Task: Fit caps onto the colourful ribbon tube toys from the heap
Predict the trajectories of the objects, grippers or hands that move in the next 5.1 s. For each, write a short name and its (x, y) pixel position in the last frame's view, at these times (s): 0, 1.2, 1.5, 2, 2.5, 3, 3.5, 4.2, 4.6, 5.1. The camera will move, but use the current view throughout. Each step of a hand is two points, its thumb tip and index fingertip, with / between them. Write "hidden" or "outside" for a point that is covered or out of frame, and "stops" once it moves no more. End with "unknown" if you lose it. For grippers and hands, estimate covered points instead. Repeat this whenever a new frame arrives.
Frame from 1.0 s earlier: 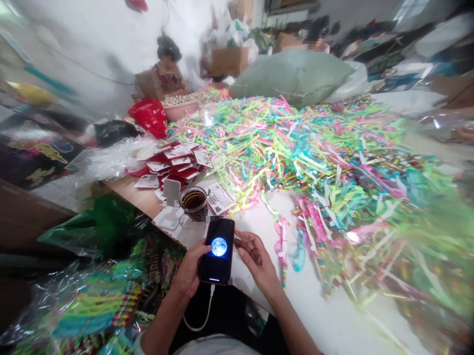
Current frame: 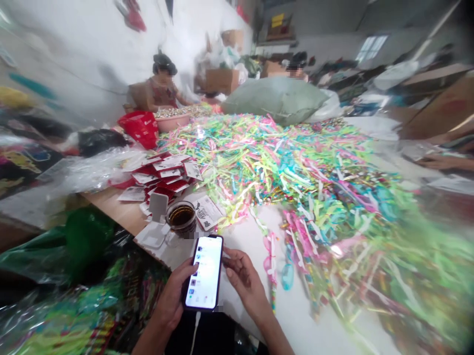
left hand: (201, 263)/(205, 255) (197, 254)/(207, 255) stops
right hand: (231, 268)/(229, 251) (219, 310)/(210, 288) (223, 302)/(217, 277) (224, 301)/(219, 276) (220, 308)/(214, 287) (220, 279)/(219, 259) (219, 299)/(211, 283) (220, 286)/(215, 270) (220, 277)/(217, 260) (217, 303)/(209, 292)

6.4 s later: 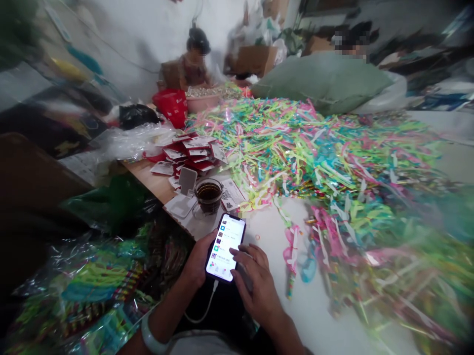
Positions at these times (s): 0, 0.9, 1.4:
right hand: (238, 273)/(232, 256) (242, 261)/(240, 245) (237, 278)/(231, 260)

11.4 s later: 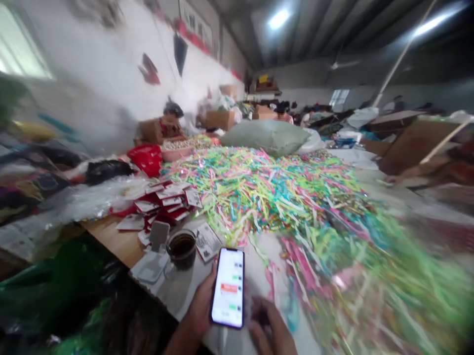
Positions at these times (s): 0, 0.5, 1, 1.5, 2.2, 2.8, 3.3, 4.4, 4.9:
smartphone with white charging cable: (229, 287) (230, 283) (230, 286) (231, 286) (231, 285) (229, 291) (231, 296) (234, 302) (235, 302)
left hand: (219, 262)/(243, 273) (219, 262)/(241, 268) (220, 263)/(241, 270) (220, 265)/(240, 271) (221, 266)/(240, 271) (221, 265)/(240, 272) (224, 268)/(239, 274) (226, 272)/(240, 278) (227, 274)/(240, 281)
right hand: (255, 318)/(253, 296) (236, 331)/(233, 296) (244, 304)/(249, 278) (235, 319)/(237, 288) (236, 319)/(237, 291) (250, 294)/(253, 272) (252, 281)/(250, 259) (241, 297)/(248, 265) (245, 288)/(247, 267)

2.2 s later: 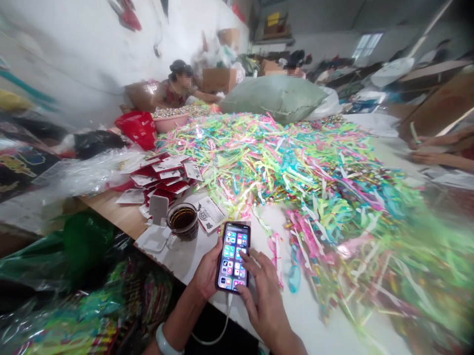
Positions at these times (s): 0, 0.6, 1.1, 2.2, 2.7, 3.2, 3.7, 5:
smartphone with white charging cable: (234, 256) (232, 261) (235, 266) (239, 272) (239, 272) (239, 273) (219, 292) (152, 200)
left hand: (224, 239)/(243, 243) (224, 238)/(243, 244) (226, 241)/(242, 245) (229, 245)/(243, 249) (229, 246)/(243, 252) (229, 247)/(244, 252) (208, 261)/(220, 269) (129, 220)/(145, 215)
right hand: (239, 286)/(241, 263) (253, 265)/(257, 245) (256, 254)/(254, 233) (245, 268)/(252, 239) (249, 261)/(251, 241) (259, 253)/(251, 241) (229, 250)/(229, 268) (149, 174)/(156, 185)

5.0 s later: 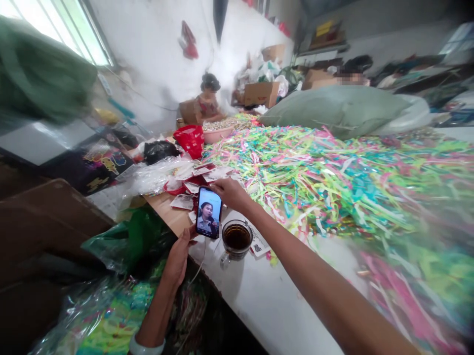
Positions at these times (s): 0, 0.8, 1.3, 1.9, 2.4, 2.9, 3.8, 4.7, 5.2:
pink ribbon tube toy: (356, 307) (356, 307) (358, 329) (342, 302) (348, 318) outside hidden hidden hidden
light green ribbon tube toy: (328, 262) (328, 262) (328, 262) (328, 262) (328, 262) (320, 250) (300, 276) (298, 278) (296, 285)
left hand: (188, 228)/(198, 224) (194, 241)/(196, 229) unknown
right hand: (211, 187)/(215, 198) (213, 187)/(215, 179) (374, 304)/(359, 284) (341, 338)/(341, 315) outside outside (333, 254)/(324, 247) (330, 245)/(318, 240) (324, 245)/(321, 240)

